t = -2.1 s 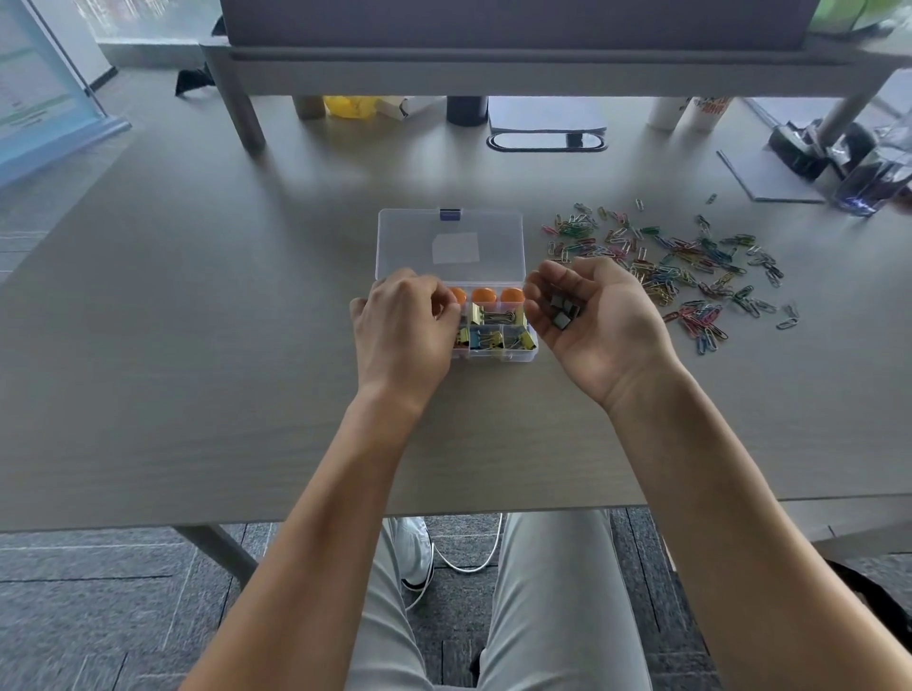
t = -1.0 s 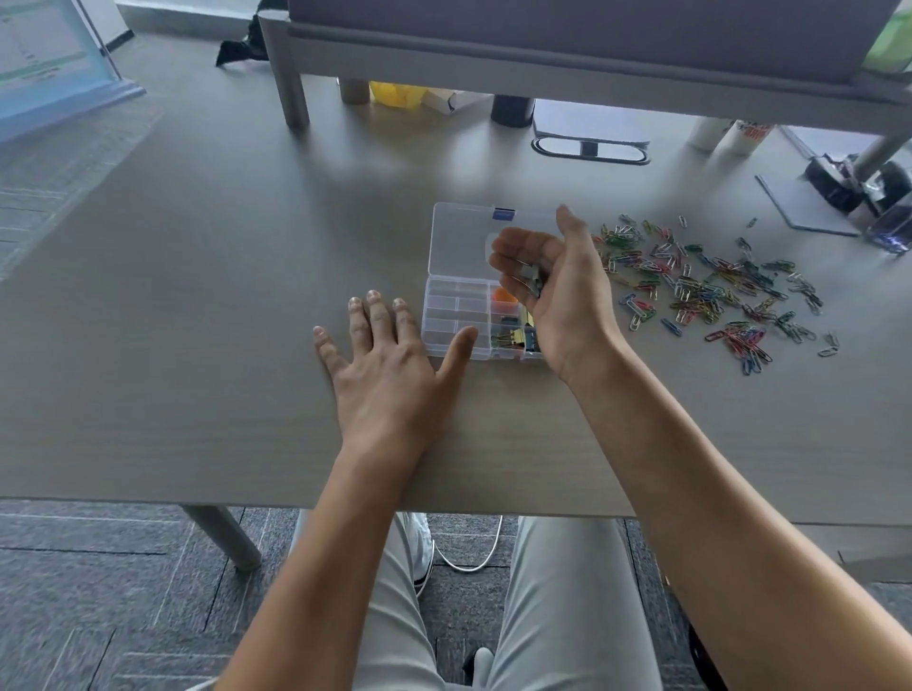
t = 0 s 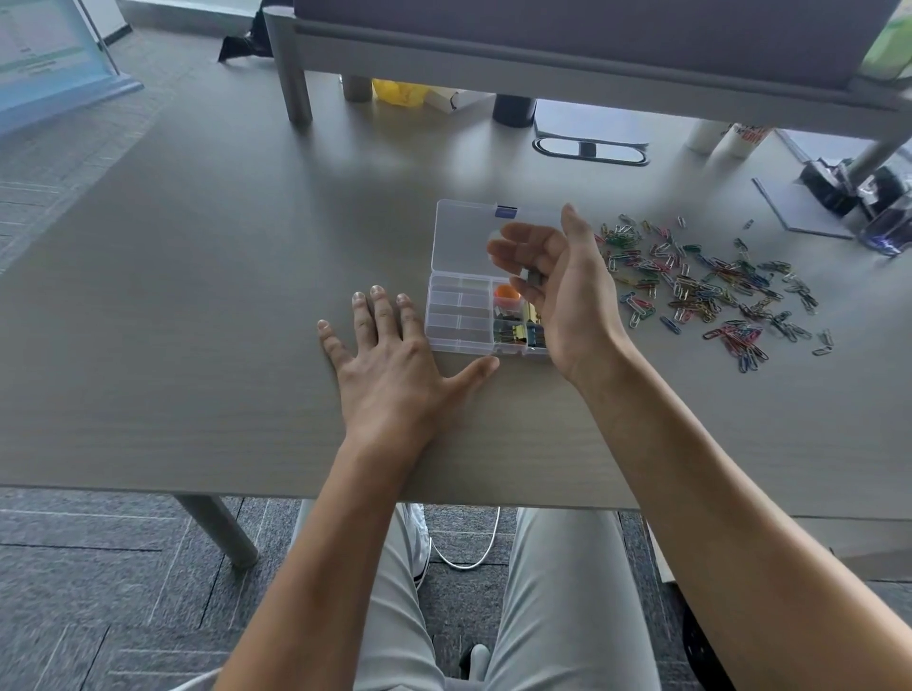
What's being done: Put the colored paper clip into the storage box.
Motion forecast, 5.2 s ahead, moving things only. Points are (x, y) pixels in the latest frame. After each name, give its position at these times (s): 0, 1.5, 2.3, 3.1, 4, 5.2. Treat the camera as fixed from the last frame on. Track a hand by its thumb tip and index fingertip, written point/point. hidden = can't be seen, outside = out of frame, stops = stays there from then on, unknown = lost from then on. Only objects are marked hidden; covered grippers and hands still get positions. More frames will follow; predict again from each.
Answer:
small binder clips: (532, 278) (511, 314) stops
pile of colored paper clips: (701, 289) (701, 289) (701, 289) (674, 301) (723, 309) (729, 317)
left hand: (496, 352)/(397, 288) (501, 344)/(395, 278) (731, 328)/(652, 268) (673, 224)/(640, 200) (771, 240)/(735, 247) (727, 286)/(680, 253)
right hand: (569, 216)/(505, 236) (576, 309)/(572, 320) (788, 324)/(843, 305) (721, 225)/(717, 203) (777, 278)/(773, 257) (808, 286)/(780, 273)

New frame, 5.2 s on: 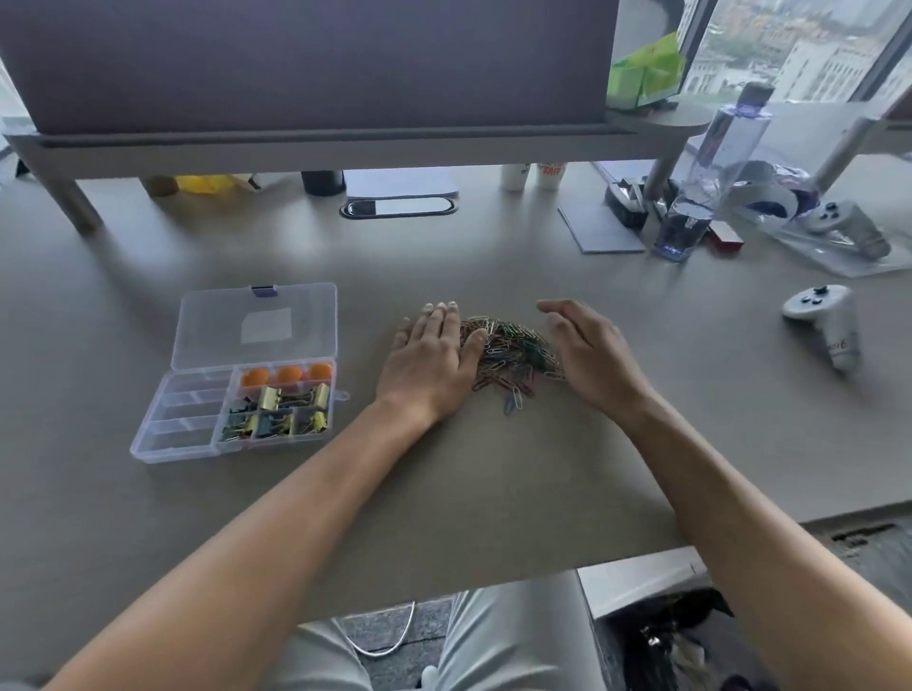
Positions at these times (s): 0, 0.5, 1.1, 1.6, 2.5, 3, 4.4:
pile of colored paper clips: (506, 356) (506, 357) (511, 373) (538, 376) (487, 373) (491, 369) (501, 375)
handful of colored paper clips: hidden hidden hidden (521, 341) (468, 306) (461, 322) (425, 319)
left hand: (480, 330)/(449, 301) (468, 302)/(468, 299) (480, 333)/(448, 338) (537, 332)/(513, 335) (464, 284)/(446, 323) (451, 300)/(430, 340) (415, 301)/(388, 344)
right hand: (555, 317)/(536, 307) (525, 336)/(544, 309) (561, 333)/(543, 333) (591, 346)/(574, 356) (480, 357)/(509, 314) (481, 363)/(532, 348) (495, 316)/(500, 347)

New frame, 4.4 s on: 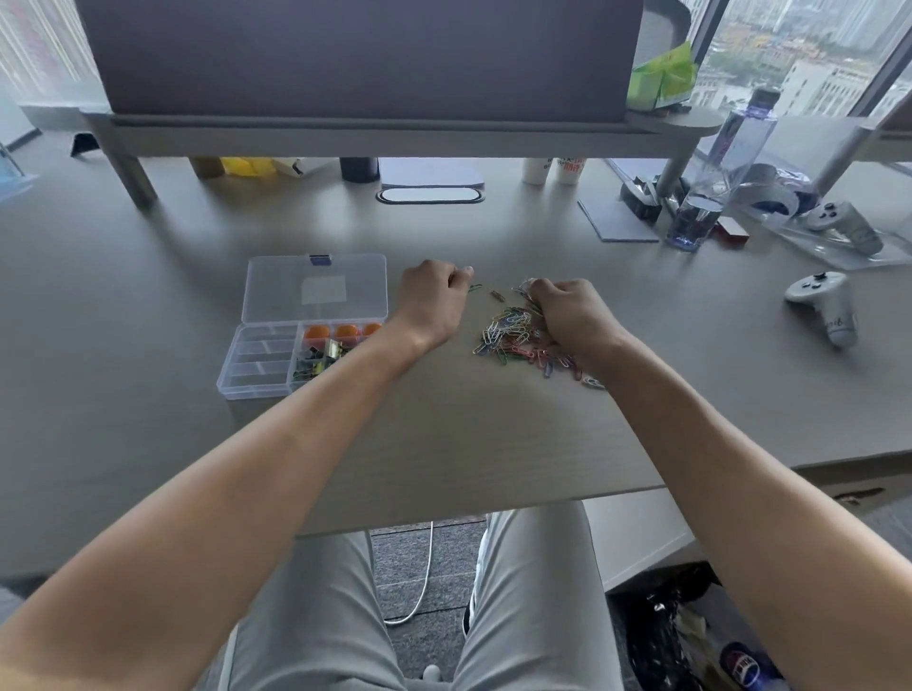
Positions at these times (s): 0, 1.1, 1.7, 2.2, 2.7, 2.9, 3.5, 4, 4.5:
handful of colored paper clips: (469, 286) hidden hidden (264, 353) stops
handful of colored paper clips: (530, 295) (383, 308) (380, 318) (350, 318) (294, 310) (279, 326) (271, 354) (259, 360) (262, 353)
left hand: (465, 266)/(444, 301) (272, 314)/(263, 340) (291, 304)/(278, 325) (249, 296)/(236, 309) (210, 333)/(193, 310) stops
right hand: (534, 283)/(538, 310) (368, 283)/(375, 310) (365, 293)/(376, 323) (334, 296)/(341, 322) (270, 291)/(278, 311) (259, 303)/(271, 327) (242, 318)/(275, 331) (236, 325)/(254, 340) (229, 319)/(257, 337)

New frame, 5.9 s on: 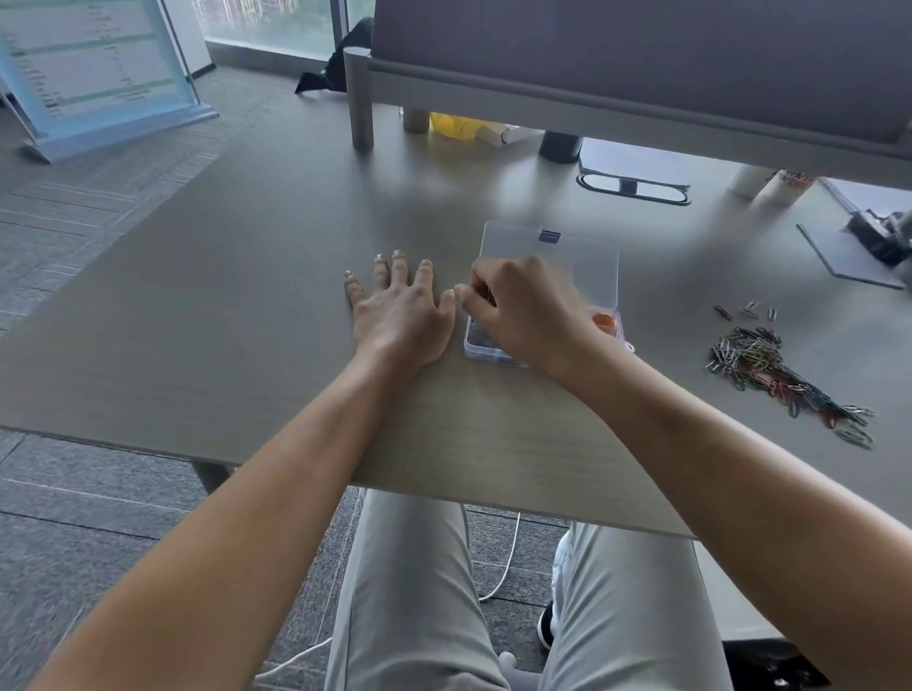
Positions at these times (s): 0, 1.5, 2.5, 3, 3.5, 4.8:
pile of colored paper clips: (765, 368) (768, 358) (830, 375) (833, 366) (879, 372) (863, 369)
handful of colored paper clips: hidden hidden hidden hidden (784, 346) (773, 299)
left hand: (446, 289)/(421, 259) (735, 361)/(707, 321) (821, 382)/(733, 307) (819, 349)/(772, 292) (838, 368)/(762, 325) (776, 273)/(749, 310)
right hand: (462, 285)/(489, 302) (805, 370)/(840, 350) (889, 366)/(859, 359) (891, 365)/(862, 371) (893, 371)/(864, 369) (805, 331)/(810, 312)

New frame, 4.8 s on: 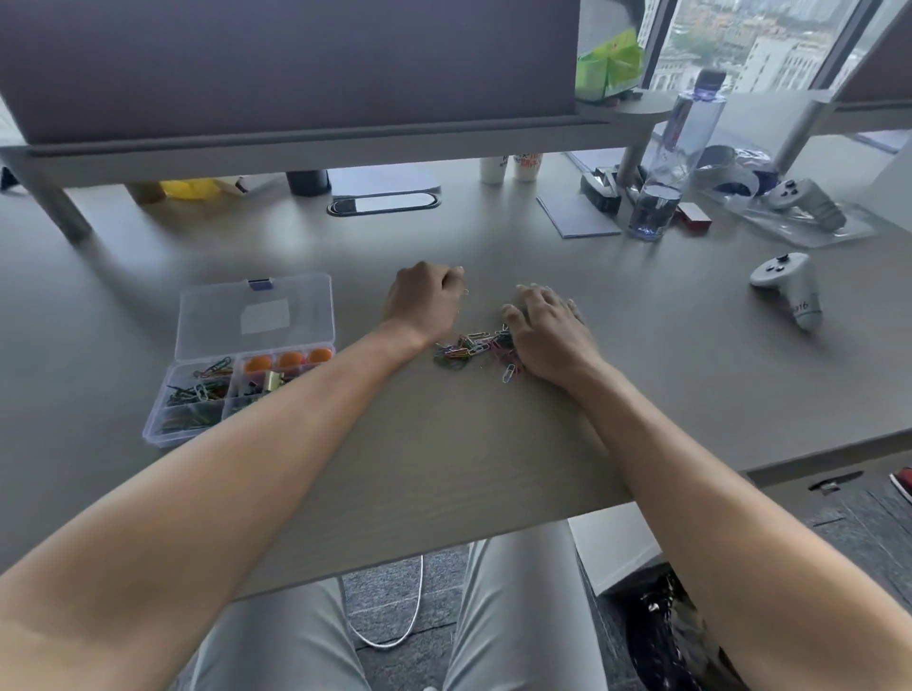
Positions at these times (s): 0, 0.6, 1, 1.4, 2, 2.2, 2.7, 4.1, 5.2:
pile of colored paper clips: (482, 348) (479, 347) (454, 334) (507, 359) stops
handful of colored paper clips: (460, 289) (435, 289) hidden hidden hidden hidden hidden hidden (182, 414)
handful of colored paper clips: hidden (496, 342) (472, 333) (480, 329) (453, 326) (396, 331) (292, 355) (305, 361) (212, 352)
left hand: (457, 265)/(442, 306) (432, 267)/(415, 309) (413, 263)/(403, 307) (418, 270)/(405, 316) (373, 268)/(364, 313) (301, 268)/(301, 318) (163, 313)/(163, 365) (191, 350)/(176, 391) (109, 355)/(113, 361)
right hand: (508, 307)/(521, 284) (468, 341)/(522, 328) (458, 325)/(488, 322) (496, 322)/(497, 321) (452, 307)/(454, 329) (393, 316)/(396, 339) (283, 331)/(285, 360) (297, 335)/(295, 366) (209, 328)/(221, 361)

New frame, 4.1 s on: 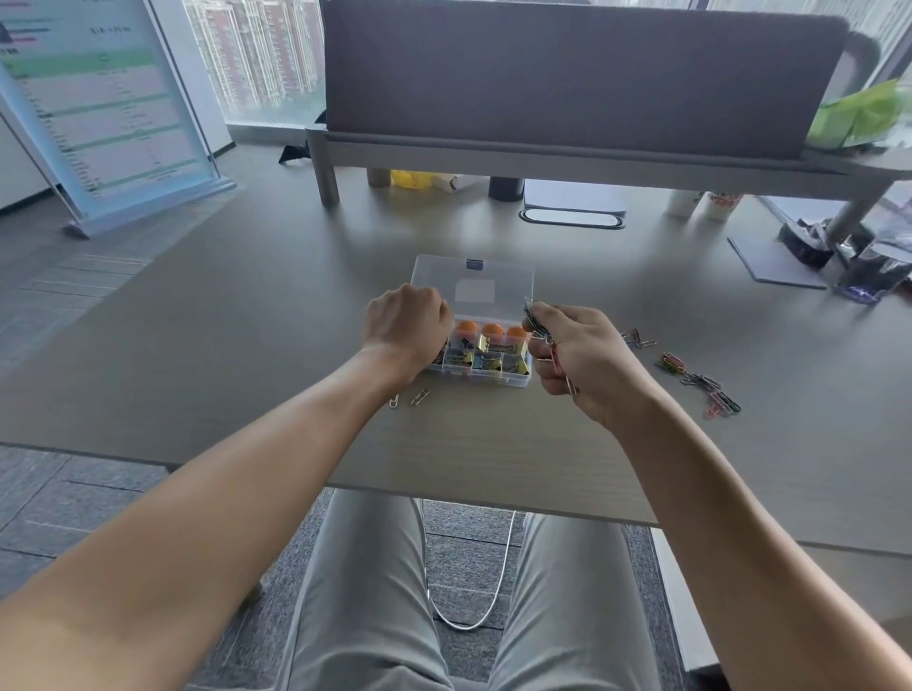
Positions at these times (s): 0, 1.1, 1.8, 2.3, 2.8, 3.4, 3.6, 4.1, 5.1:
handful of colored paper clips: (539, 328) (462, 304) (419, 334) stops
left hand: (434, 301)/(421, 329) (367, 292)/(359, 299) (367, 310)/(347, 300) stops
right hand: (534, 305)/(529, 330) (463, 286)/(464, 313) (424, 308)/(436, 312) (409, 263)/(415, 287) (412, 285)/(419, 298) (421, 296)/(405, 305) (413, 305)/(406, 309) (416, 312)/(418, 309) (424, 309)/(424, 309)

